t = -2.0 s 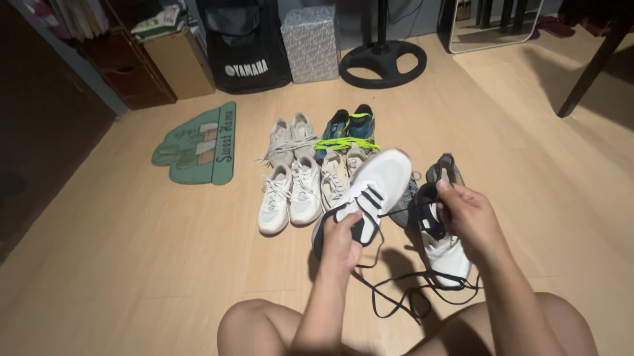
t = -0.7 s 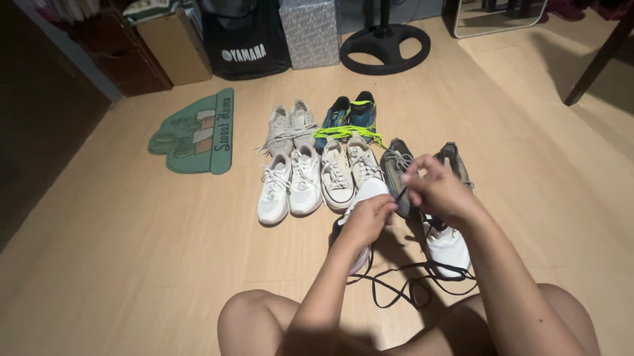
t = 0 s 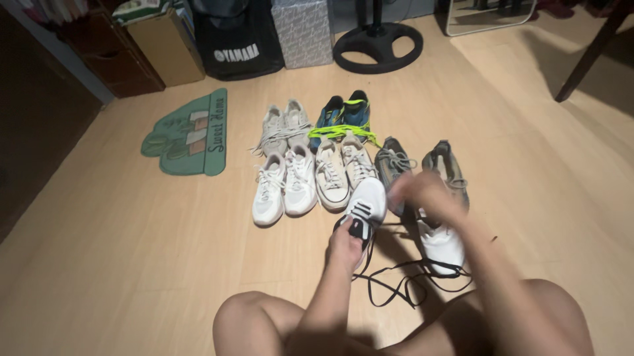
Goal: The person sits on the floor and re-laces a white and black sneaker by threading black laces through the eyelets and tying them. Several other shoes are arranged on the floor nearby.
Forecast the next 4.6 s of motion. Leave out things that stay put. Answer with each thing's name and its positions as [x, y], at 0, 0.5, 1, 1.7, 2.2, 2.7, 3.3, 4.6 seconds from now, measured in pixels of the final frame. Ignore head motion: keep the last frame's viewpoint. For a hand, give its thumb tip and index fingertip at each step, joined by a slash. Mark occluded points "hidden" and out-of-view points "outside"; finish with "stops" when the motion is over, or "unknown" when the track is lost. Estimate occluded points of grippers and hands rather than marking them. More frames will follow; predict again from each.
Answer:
white and black sneaker: [362, 218] [367, 196] [374, 186] [379, 188] [382, 192] [397, 192] [395, 191] [359, 222]
black shoelace: [381, 222] [369, 206] [379, 199] [380, 199] [373, 210] [383, 221] [381, 207] [368, 225]
left hand: [349, 219]/[354, 218] [353, 219]/[357, 206] [360, 210]/[361, 196] [363, 214]/[365, 199] [361, 215]/[368, 201] [366, 216]/[369, 203] [375, 212]/[377, 200] [355, 210]/[361, 212]
right hand: [404, 196]/[399, 202] [374, 217]/[373, 209] [382, 211]/[383, 208] [373, 212]/[379, 206] [373, 214]/[371, 209] [384, 206]/[383, 199] [388, 200]/[393, 194] [368, 208]/[368, 205]

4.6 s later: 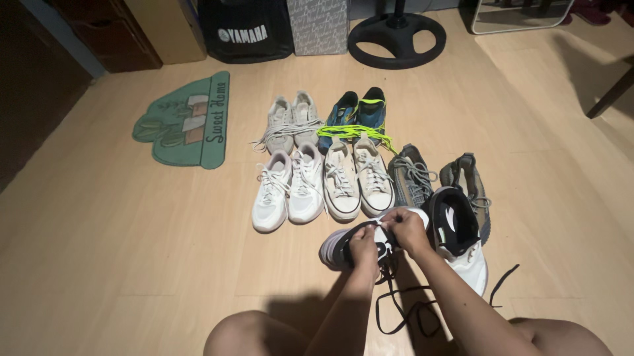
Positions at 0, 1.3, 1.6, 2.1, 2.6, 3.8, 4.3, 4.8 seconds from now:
white and black sneaker: [372, 237] [397, 234] [404, 238] [430, 246] [399, 247] [366, 235] [375, 240] [375, 240]
black shoelace: [382, 242] [402, 239] [407, 250] [361, 257] [354, 253] [366, 231] [381, 233] [374, 235]
left hand: [369, 224]/[375, 226] [366, 228]/[375, 227] [370, 239]/[377, 230] [260, 265]/[258, 258] [324, 245]/[310, 234] [354, 246]/[345, 226] [341, 233]/[338, 233] [338, 232]/[335, 232]
right hand: [384, 223]/[384, 220] [448, 245]/[414, 198] [450, 237]/[415, 206] [464, 230]/[427, 211] [415, 232]/[393, 218] [379, 242]/[371, 251] [428, 232]/[422, 236] [404, 240]/[393, 244]

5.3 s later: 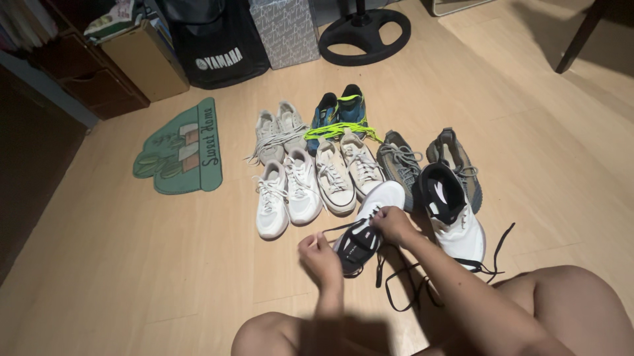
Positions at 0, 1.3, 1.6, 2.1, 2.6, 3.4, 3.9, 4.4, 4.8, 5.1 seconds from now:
white and black sneaker: [368, 227] [379, 228] [379, 229] [373, 239] [382, 240] [377, 232] [378, 235] [388, 237] [397, 242] [403, 245]
black shoelace: [357, 225] [390, 219] [387, 219] [371, 225] [386, 216] [402, 209] [390, 210] [388, 220] [388, 226] [393, 228]
left hand: [322, 232]/[318, 236] [365, 219]/[370, 219] [355, 222]/[361, 220] [327, 214]/[333, 221] [387, 192]/[391, 193] [381, 223]/[374, 222] [366, 221]/[370, 206] [362, 224]/[367, 212] [364, 221]/[364, 206] [368, 220]/[368, 209]
right hand: [370, 221]/[376, 224] [417, 207]/[415, 184] [420, 221]/[409, 209] [413, 228]/[405, 217] [383, 197]/[389, 200] [412, 171]/[408, 160] [381, 193]/[383, 191] [374, 212]/[377, 208] [382, 218]/[380, 211] [391, 224]/[385, 214]

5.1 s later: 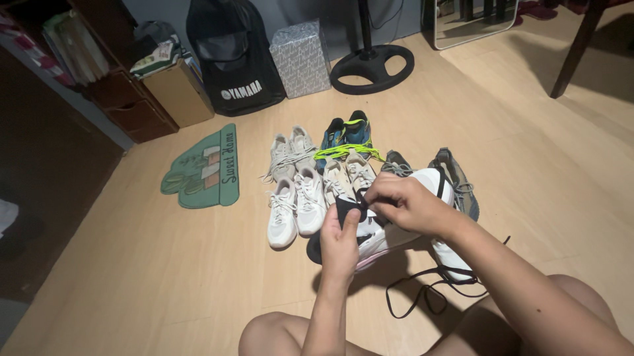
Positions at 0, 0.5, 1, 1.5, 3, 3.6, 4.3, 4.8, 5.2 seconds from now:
white and black sneaker: [380, 223] [378, 225] [330, 215] [325, 209] [372, 242] stops
black shoelace: [374, 213] [362, 219] [370, 221] [409, 187] [383, 237] [382, 247] stops
left hand: [356, 209]/[357, 201] [343, 208]/[350, 200] [300, 216]/[298, 210] [299, 213]/[296, 205] [375, 261]/[369, 253] [373, 264]/[371, 262] [380, 259]/[375, 257] [382, 258]/[377, 260] [382, 258]/[371, 244]
right hand: [372, 209]/[368, 201] [373, 227]/[358, 220] [451, 232]/[448, 236] [532, 164]/[523, 157] [386, 253]/[389, 249] stops

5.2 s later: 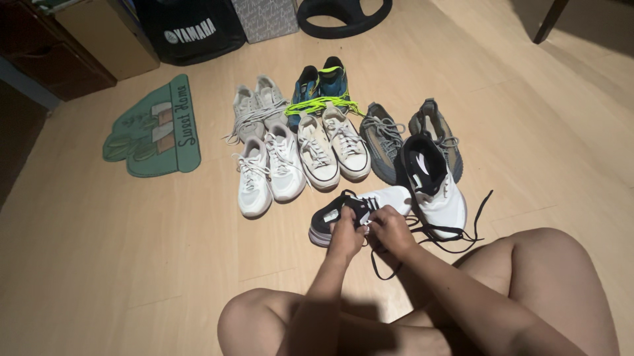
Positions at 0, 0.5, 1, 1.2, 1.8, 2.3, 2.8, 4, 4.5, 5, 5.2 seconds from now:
white and black sneaker: [360, 215] [361, 213] [368, 215] [343, 200] [240, 161] [289, 134] [336, 149] [354, 178] [339, 190] [340, 200] [348, 211]
black shoelace: [371, 214] [370, 211] [359, 198] [344, 194] [372, 163] [304, 151] [347, 183] [369, 182] [377, 180] [414, 153] [371, 194]
left hand: [366, 228]/[353, 214] [362, 227]/[351, 210] [372, 211]/[370, 205] [324, 208]/[342, 192] [244, 191]/[247, 165] [305, 185]/[310, 156] [323, 196]/[328, 158] [339, 184]/[351, 174] [326, 195]/[334, 194] [321, 203]/[318, 202] [324, 197]/[326, 197]
right hand: [372, 224]/[372, 219] [366, 229]/[365, 222] [358, 167]/[357, 174] [364, 177]/[366, 186] [511, 187]/[515, 181] [337, 168]/[343, 164] [395, 241]/[406, 234] [407, 181]/[396, 188] [425, 139]/[428, 145] [544, 32]/[529, 40] [432, 104]/[425, 88]

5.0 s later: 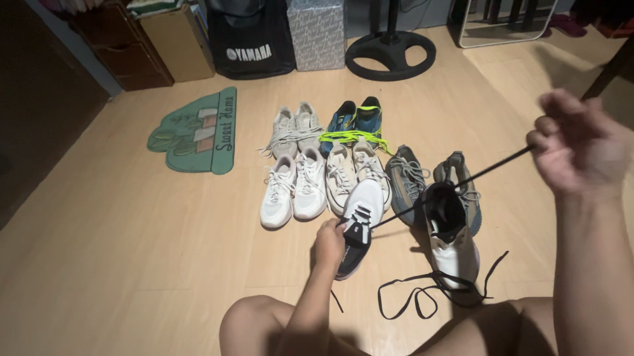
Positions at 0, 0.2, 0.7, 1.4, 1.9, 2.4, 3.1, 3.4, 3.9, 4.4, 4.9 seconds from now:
white and black sneaker: [360, 225] [366, 237] [398, 237] [401, 231] [393, 210] [380, 193] [367, 206] [351, 205] [378, 196] [387, 242] [391, 244]
black shoelace: [441, 192] [394, 222] [388, 220] [403, 215] [393, 206] [386, 197] [356, 219] [352, 220] [376, 197] [438, 156] [387, 239]
left hand: [342, 224]/[339, 223] [345, 219]/[347, 220] [364, 216]/[368, 215] [371, 223]/[373, 223] [373, 222]/[370, 221] [371, 216]/[370, 213] [368, 250]/[364, 243] [367, 226]/[374, 221] [364, 210]/[370, 202] [361, 251]/[370, 234] [371, 256]/[373, 239]
right hand: [574, 105]/[560, 110] [463, 150]/[458, 136] [382, 222]/[385, 221] [392, 234]/[396, 232] [386, 216]/[390, 223] [377, 204]/[373, 211] [358, 216]/[357, 217] [356, 217]/[354, 219] [370, 161]/[369, 161] [583, 53]/[580, 56] [410, 180]/[404, 170]

